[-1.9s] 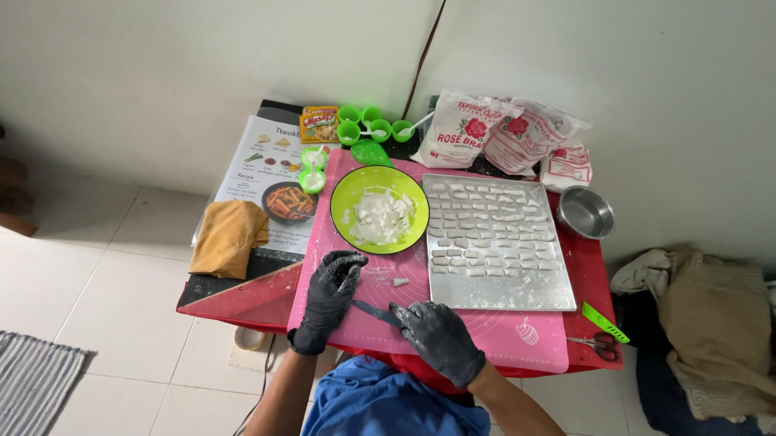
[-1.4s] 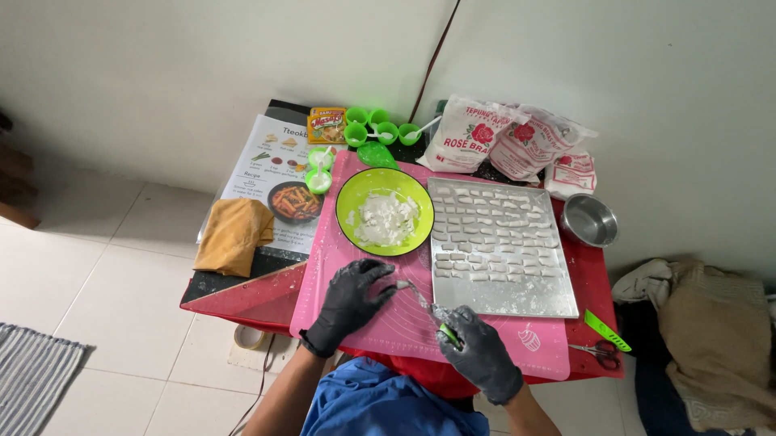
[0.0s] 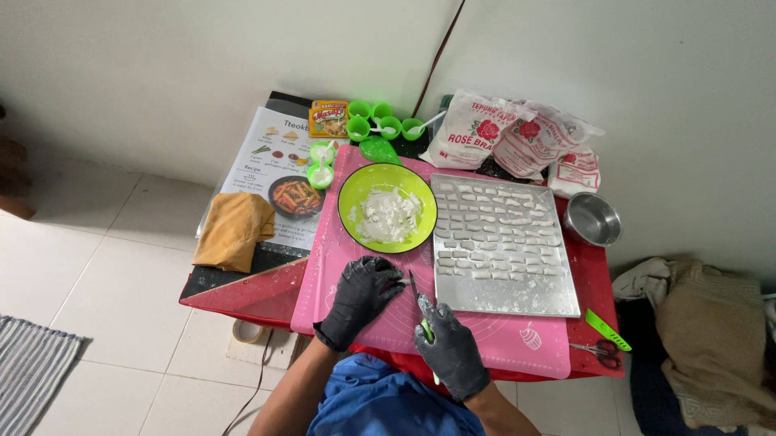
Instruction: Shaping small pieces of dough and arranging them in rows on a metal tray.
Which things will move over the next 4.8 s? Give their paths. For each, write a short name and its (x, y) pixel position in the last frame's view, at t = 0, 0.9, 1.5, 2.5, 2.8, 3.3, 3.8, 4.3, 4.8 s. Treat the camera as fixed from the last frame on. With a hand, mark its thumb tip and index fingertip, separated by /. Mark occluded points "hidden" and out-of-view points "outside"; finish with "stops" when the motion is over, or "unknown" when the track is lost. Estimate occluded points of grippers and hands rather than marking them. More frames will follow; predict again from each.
green-handled knife: (423, 317) (435, 318) (417, 330) (392, 306) stops
left hand: (403, 285)/(400, 279) (397, 275)/(395, 260) (382, 291)/(389, 298) (388, 195)/(393, 184) (375, 187)/(383, 173) (374, 189)/(382, 178) (381, 193)/(390, 183) stops
right hand: (420, 327)/(424, 298) (431, 327)/(436, 307) (419, 338)/(418, 314) (405, 291)/(407, 277) (400, 289)/(393, 277) (400, 290)/(397, 278) (530, 281)/(542, 262) (523, 282)/(530, 268) (536, 281)/(549, 266)

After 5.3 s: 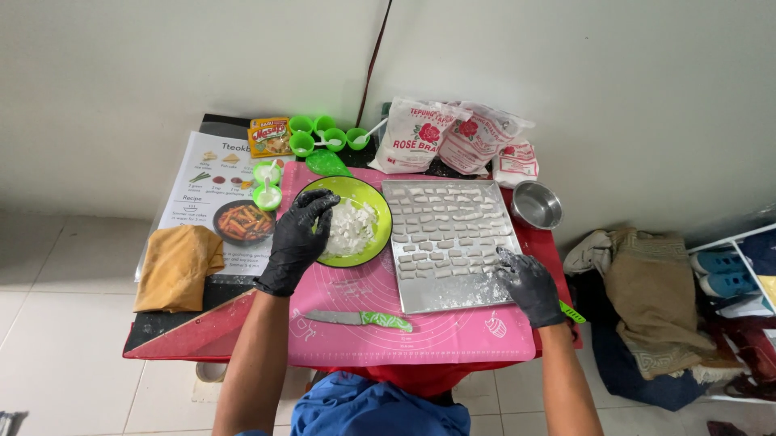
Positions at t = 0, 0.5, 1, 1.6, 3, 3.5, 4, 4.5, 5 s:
left hand: (330, 209)/(340, 198) (329, 210)/(339, 200) (328, 214)/(334, 204) (317, 210)/(323, 190) (318, 206)/(320, 190) (318, 206)/(320, 192) stops
right hand: (495, 274)/(510, 253) (490, 273)/(503, 258) (457, 265)/(457, 249) (328, 245)/(321, 221) (334, 243)/(331, 225) (340, 233)/(338, 227) (343, 229)/(336, 220) (341, 224)/(337, 212) (347, 231)/(342, 224)

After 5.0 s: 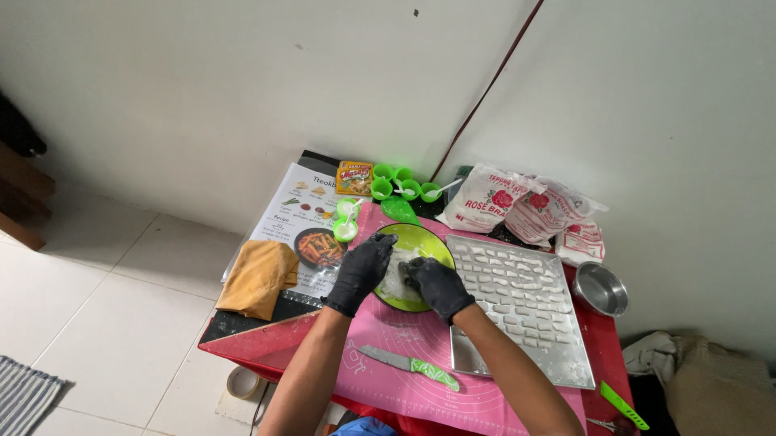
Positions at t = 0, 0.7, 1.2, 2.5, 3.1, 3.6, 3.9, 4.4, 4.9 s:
lump of white dough scraps: hidden hidden (423, 259) (417, 253) (410, 235) (402, 251) (412, 252) (406, 243) (406, 246)
left hand: (389, 253)/(394, 240) (391, 251)/(396, 240) (435, 273)/(431, 243) (426, 259)/(422, 245) (418, 237)/(421, 234) (405, 241)/(408, 243) (414, 243)/(419, 249) (418, 243)/(418, 232) (411, 243)/(414, 248)
right hand: (408, 277)/(404, 270) (407, 269)/(407, 263) (421, 250)/(423, 242) (439, 273)/(431, 251) (446, 271)/(446, 244) (442, 272)/(440, 245) stops

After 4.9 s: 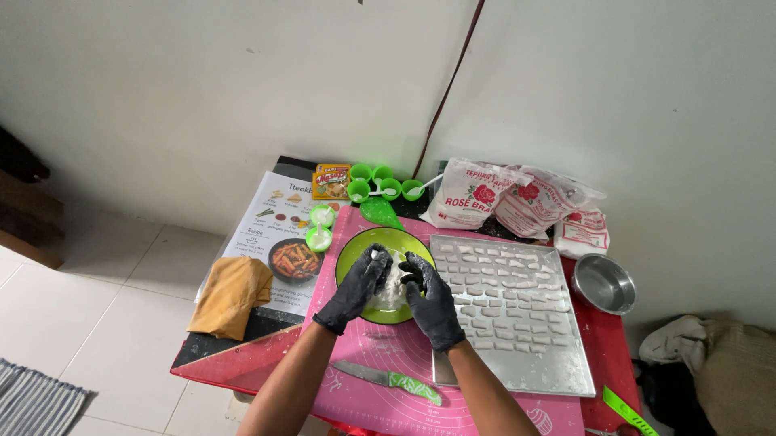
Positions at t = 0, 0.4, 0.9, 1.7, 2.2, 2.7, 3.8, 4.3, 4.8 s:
left hand: (381, 252)/(385, 257) (364, 241)/(371, 258) (389, 254)/(388, 237) (391, 254)/(384, 245) (399, 264)/(398, 267) (369, 241)/(376, 264) (367, 241)/(370, 248) (374, 249)/(387, 260) (386, 252)/(380, 226)
right hand: (409, 283)/(407, 253) (406, 283)/(403, 254) (407, 280)/(407, 253) (406, 283)/(405, 254) (404, 284)/(404, 256) (403, 288)/(400, 258) (399, 289)/(397, 260) stops

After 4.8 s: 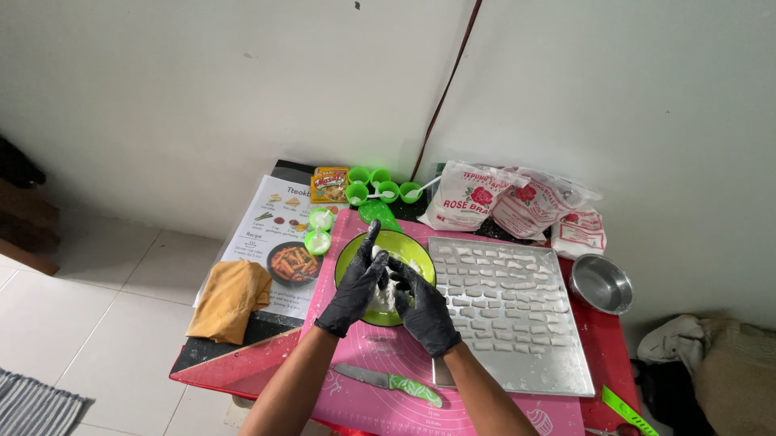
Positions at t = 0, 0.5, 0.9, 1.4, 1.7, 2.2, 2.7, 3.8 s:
left hand: (384, 254)/(378, 228) (387, 258)/(384, 239) (389, 258)/(390, 257) (377, 249)/(390, 250) (368, 244)/(383, 249) (372, 247)/(381, 250) (373, 245)/(387, 244) (369, 247)/(375, 254)

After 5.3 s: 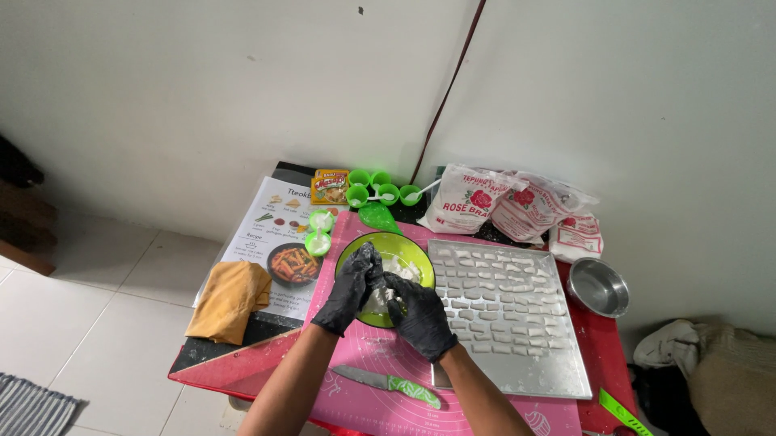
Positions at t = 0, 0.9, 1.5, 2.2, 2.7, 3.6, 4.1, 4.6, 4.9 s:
lump of white dough scraps: hidden (367, 262) (373, 263) (387, 263) (374, 258) stops
left hand: (369, 249)/(376, 254) (370, 248)/(381, 243) (382, 255)/(388, 249) (400, 267)/(398, 253) (384, 254)/(383, 249) (382, 258)/(388, 257) (374, 253)/(375, 257) (362, 246)/(374, 243) (370, 250)/(376, 244)

